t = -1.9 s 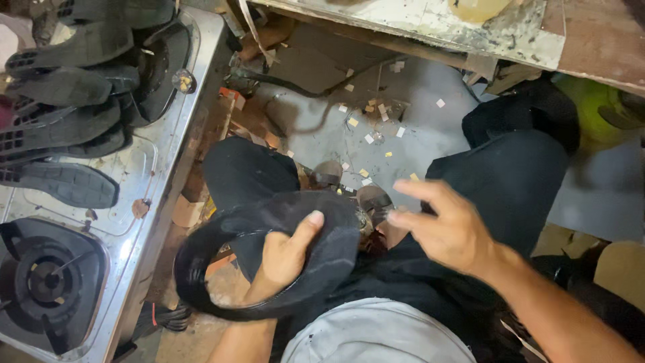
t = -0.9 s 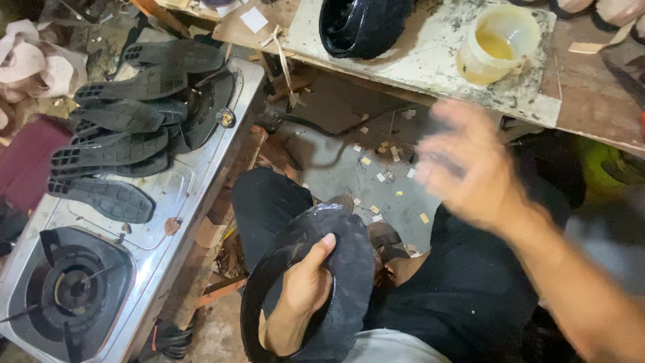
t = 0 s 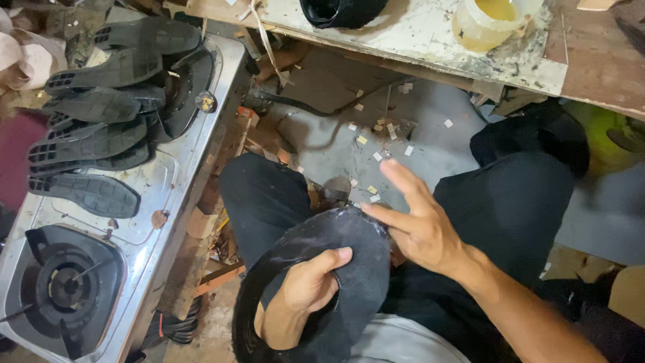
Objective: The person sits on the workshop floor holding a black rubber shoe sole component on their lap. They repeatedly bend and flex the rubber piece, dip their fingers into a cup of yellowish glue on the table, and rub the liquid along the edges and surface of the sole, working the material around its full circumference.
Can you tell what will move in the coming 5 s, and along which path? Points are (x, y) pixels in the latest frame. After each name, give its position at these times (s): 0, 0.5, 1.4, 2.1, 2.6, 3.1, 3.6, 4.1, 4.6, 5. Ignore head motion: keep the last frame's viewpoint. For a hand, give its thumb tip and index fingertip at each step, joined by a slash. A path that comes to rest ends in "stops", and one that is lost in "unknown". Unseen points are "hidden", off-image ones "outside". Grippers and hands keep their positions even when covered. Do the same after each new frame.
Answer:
black rubber shoe piece: (324, 277) (327, 285) (307, 263) (327, 247) (348, 263) (344, 265) (337, 257) (339, 254) (330, 254) (323, 249)
left hand: (342, 250)/(356, 232) (348, 263)/(363, 246) (300, 224)/(305, 217) (332, 217)/(336, 198) (362, 245)/(369, 218) (356, 239)/(361, 210) (341, 222)/(348, 200) (348, 221)/(357, 211) (346, 240)/(344, 257) (334, 229)/(328, 249)
right hand: (393, 222)/(370, 211) (399, 228)/(372, 217) (457, 74)/(479, 32) (452, 145)/(449, 130) (399, 217)/(380, 206) (404, 228)/(384, 219) (392, 231)/(374, 225) (378, 250)/(376, 208) (466, 47)/(492, 8) (486, 27)/(514, 21)

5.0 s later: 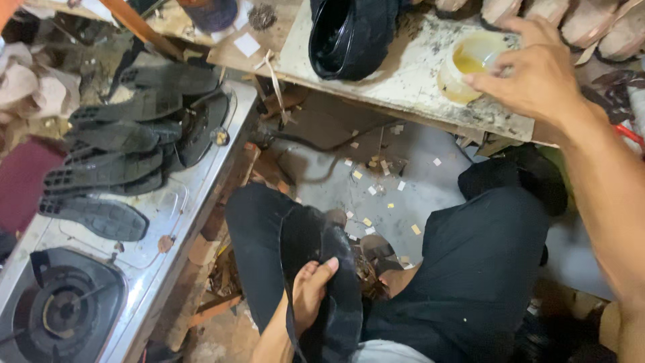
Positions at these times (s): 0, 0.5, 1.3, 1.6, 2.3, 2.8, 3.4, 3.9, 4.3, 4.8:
black rubber shoe piece: (322, 280) (335, 283) (333, 290) (332, 289) (309, 270) (311, 270) (333, 257) (334, 264) (330, 255) (322, 304)
left hand: (333, 261)/(327, 281) (352, 262)/(355, 271) (353, 269)/(357, 279) (351, 267)/(354, 282) (334, 268)/(342, 270) (329, 265)/(338, 265) (357, 261)/(372, 263) (358, 266)/(373, 263) (351, 257)/(363, 256) (347, 267)/(353, 260)
right hand: (467, 88)/(489, 84) (387, 269)/(370, 250) (392, 277)/(375, 276) (388, 275)/(372, 269) (424, 190)/(425, 161) (453, 91)/(472, 73) (390, 277)/(374, 247) (392, 272)/(376, 260) (390, 279)/(375, 272) (383, 271)/(382, 224)

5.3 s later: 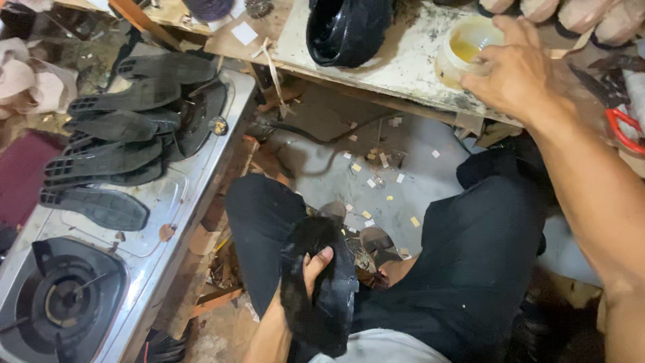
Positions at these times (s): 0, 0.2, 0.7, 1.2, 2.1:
black rubber shoe piece: (321, 282) (310, 273) (328, 263) (347, 262) (334, 253)
left hand: (328, 250)/(334, 250) (329, 244)/(337, 239) (349, 239)/(362, 231) (353, 243)/(360, 224) (347, 242)/(358, 229)
right hand: (464, 88)/(480, 62) (467, 78)/(484, 62) (385, 261)/(364, 242) (395, 260)/(375, 266) (391, 266)/(377, 269)

